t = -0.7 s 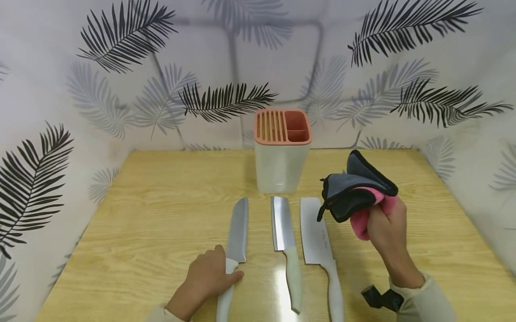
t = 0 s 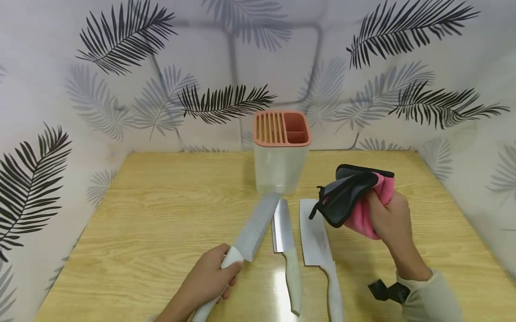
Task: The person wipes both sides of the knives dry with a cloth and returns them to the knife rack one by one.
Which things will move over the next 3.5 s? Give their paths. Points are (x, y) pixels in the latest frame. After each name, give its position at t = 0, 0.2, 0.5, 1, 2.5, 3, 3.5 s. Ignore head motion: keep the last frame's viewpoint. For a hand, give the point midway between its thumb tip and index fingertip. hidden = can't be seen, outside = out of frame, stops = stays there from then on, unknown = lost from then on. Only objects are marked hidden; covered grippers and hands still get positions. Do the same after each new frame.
santoku knife with white handle: (245, 244) (269, 257) (303, 255) (294, 227) hidden (295, 239) (299, 231)
pink and gray cloth with black trim: (357, 200) (355, 188) (298, 198) (299, 230) (285, 227) (311, 190) (321, 189)
left hand: (245, 254) (265, 267) (294, 264) (292, 246) unknown
right hand: (363, 194) (359, 186) (309, 186) (286, 234) (289, 234) (313, 193) (325, 189)

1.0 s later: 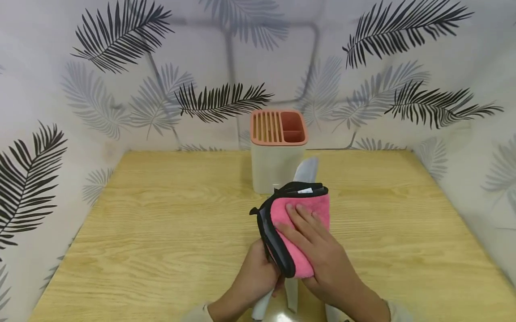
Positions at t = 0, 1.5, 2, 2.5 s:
santoku knife with white handle: (289, 225) hidden (291, 237) (294, 228)
pink and gray cloth with black trim: (295, 228) (281, 225) (307, 188) (316, 188)
right hand: (282, 233) (284, 232) (309, 192) (320, 187)

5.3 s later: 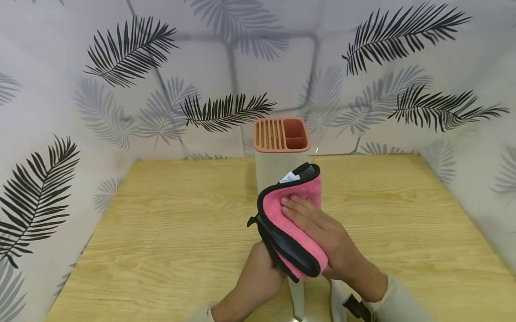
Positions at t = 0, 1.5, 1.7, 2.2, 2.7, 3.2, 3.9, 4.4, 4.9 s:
santoku knife with white handle: hidden (292, 227) (294, 231) (305, 231) (309, 231) (296, 228) (302, 229) (311, 228) (298, 210)
pink and gray cloth with black trim: (292, 221) (298, 222) (301, 217) (334, 170) (370, 157) (300, 211) (321, 181) (360, 164) (288, 222)
right hand: (289, 228) (293, 232) (295, 228) (323, 174) (357, 150) (289, 224) (309, 187) (350, 144) (283, 233)

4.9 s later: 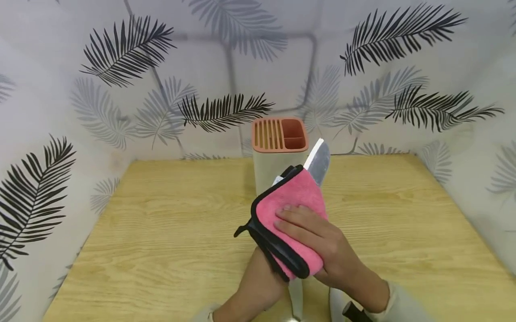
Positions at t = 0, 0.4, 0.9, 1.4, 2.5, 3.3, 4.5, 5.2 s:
santoku knife with white handle: (297, 210) (301, 238) (304, 227) (274, 239) (243, 250) (248, 256) stops
wide white cleaver: (336, 302) (336, 302) (336, 302) (336, 302) (336, 302) (336, 302) (312, 258) (332, 203)
pink and gray cloth with black trim: (287, 222) (311, 193) (331, 169) (382, 170) (384, 209) stops
left hand: (298, 237) (309, 263) (307, 267) (271, 262) (249, 264) (249, 272) (260, 146) (261, 147)
right hand: (282, 233) (304, 202) (323, 176) (381, 158) (341, 216) (323, 251) (318, 273) (344, 204)

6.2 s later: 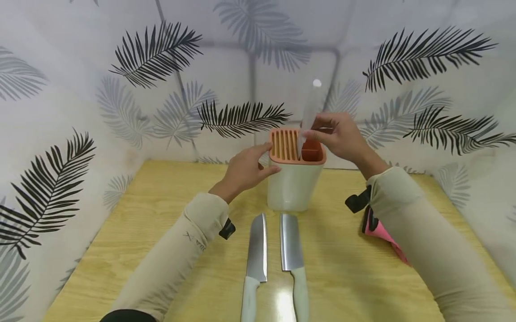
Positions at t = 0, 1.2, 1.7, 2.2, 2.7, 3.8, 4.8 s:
narrow cleaver with pale green handle: (293, 262) (293, 262) (293, 262) (292, 262) (297, 255) (309, 113) (295, 130)
right hand: (303, 136) (301, 200) (293, 266) (295, 271) (302, 257) (307, 114) (287, 147)

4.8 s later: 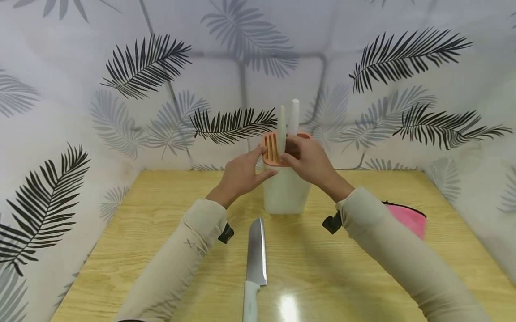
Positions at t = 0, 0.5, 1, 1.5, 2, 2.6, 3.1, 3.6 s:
santoku knife with white handle: (256, 270) (256, 270) (254, 267) (258, 270) (275, 253) (297, 143) (286, 102) (271, 102)
right hand: (279, 150) (258, 256) (250, 282) (252, 297) (273, 260) (296, 127) (285, 76) (269, 77)

